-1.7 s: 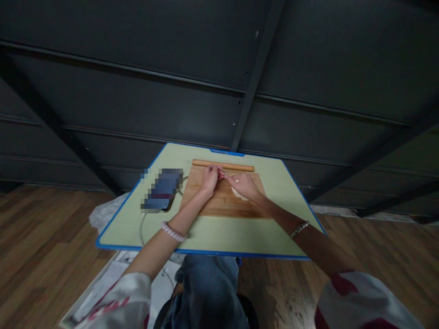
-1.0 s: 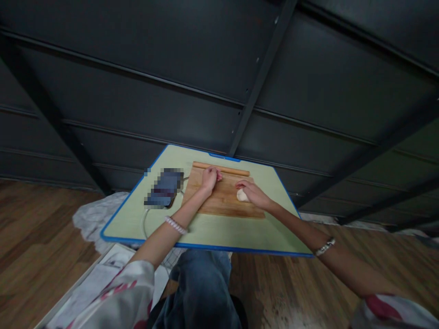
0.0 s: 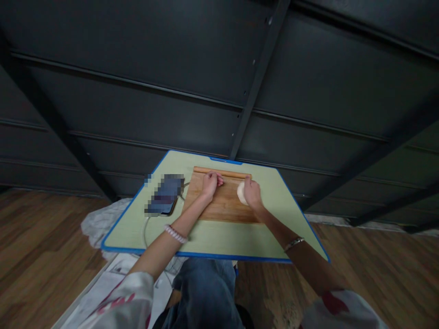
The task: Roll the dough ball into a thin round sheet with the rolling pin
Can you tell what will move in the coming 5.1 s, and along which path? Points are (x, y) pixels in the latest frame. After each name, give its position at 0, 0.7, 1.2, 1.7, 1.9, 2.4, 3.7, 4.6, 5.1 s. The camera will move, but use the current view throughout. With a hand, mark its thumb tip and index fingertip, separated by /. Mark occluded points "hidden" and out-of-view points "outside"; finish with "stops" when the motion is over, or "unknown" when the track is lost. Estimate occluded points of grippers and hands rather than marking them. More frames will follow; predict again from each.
pale dough ball: (243, 193) (236, 198) (236, 197) (244, 196) (247, 200) (238, 200) (233, 200) (240, 202) (234, 198)
left hand: (217, 174)/(220, 176) (216, 173)/(220, 176) (216, 174)/(220, 176) (215, 173)/(219, 176) (216, 174)/(220, 176) (216, 175)/(220, 176) (229, 178)/(235, 179) (247, 204)/(242, 201) unknown
right hand: (246, 178)/(240, 183) (229, 194)/(227, 195) (232, 181)/(234, 191) (255, 187)/(247, 186) (252, 193)/(251, 195) (230, 187)/(228, 199) (231, 194)/(232, 190) (257, 197)/(254, 195) (259, 199)/(255, 197)

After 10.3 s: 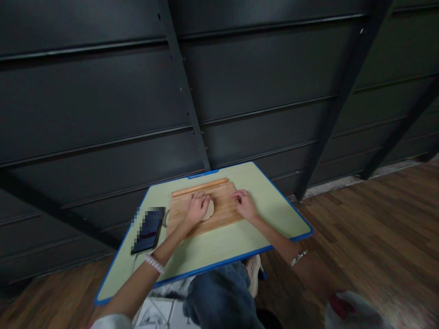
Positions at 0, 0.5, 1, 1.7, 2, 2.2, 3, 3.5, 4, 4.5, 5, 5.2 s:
pale dough ball: (207, 209) (209, 207) (210, 205) (200, 209) (207, 212) (214, 211) (201, 208) (209, 207) (215, 205) (207, 203) (204, 207) (206, 208)

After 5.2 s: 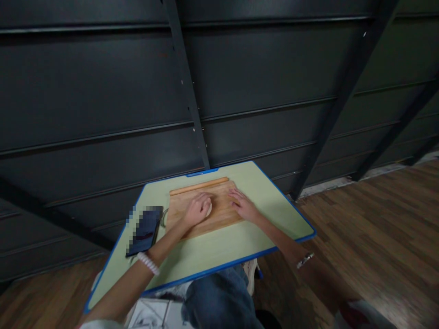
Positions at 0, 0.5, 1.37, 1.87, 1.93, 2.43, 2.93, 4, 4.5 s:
pale dough ball: (206, 208) (222, 205) (207, 208) (214, 205) (214, 205) (221, 203) (205, 200) stops
left hand: (209, 201)/(215, 200) (229, 199)/(224, 209) (206, 197)/(208, 197) (227, 203)/(231, 206) (230, 204)/(232, 209) (221, 186)/(220, 199) (200, 184)/(204, 190) unknown
right hand: (233, 203)/(226, 195) (233, 202)/(225, 195) (234, 201)/(228, 196) (234, 201)/(228, 197) (234, 201)/(229, 197) (234, 201)/(229, 197) (214, 212)/(219, 205) (202, 216)/(211, 205) (211, 208)/(209, 205)

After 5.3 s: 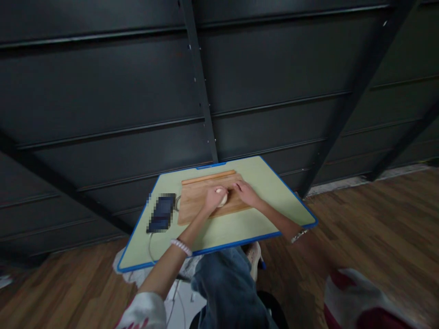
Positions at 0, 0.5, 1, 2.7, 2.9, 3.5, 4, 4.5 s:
pale dough ball: (222, 196) (230, 193) (222, 197) hidden (217, 190) (223, 190) (232, 194) hidden
left hand: (227, 190)/(226, 193) (235, 187)/(233, 193) (219, 187)/(224, 187) unknown

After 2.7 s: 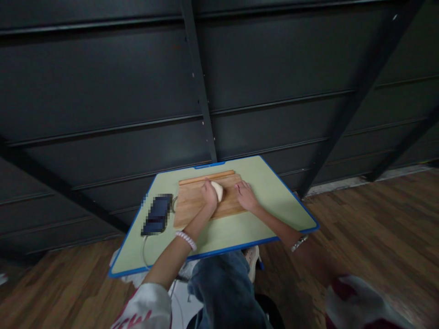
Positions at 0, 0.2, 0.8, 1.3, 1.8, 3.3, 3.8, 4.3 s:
pale dough ball: hidden (215, 191) (221, 192) (230, 196) hidden hidden (217, 201) (226, 200)

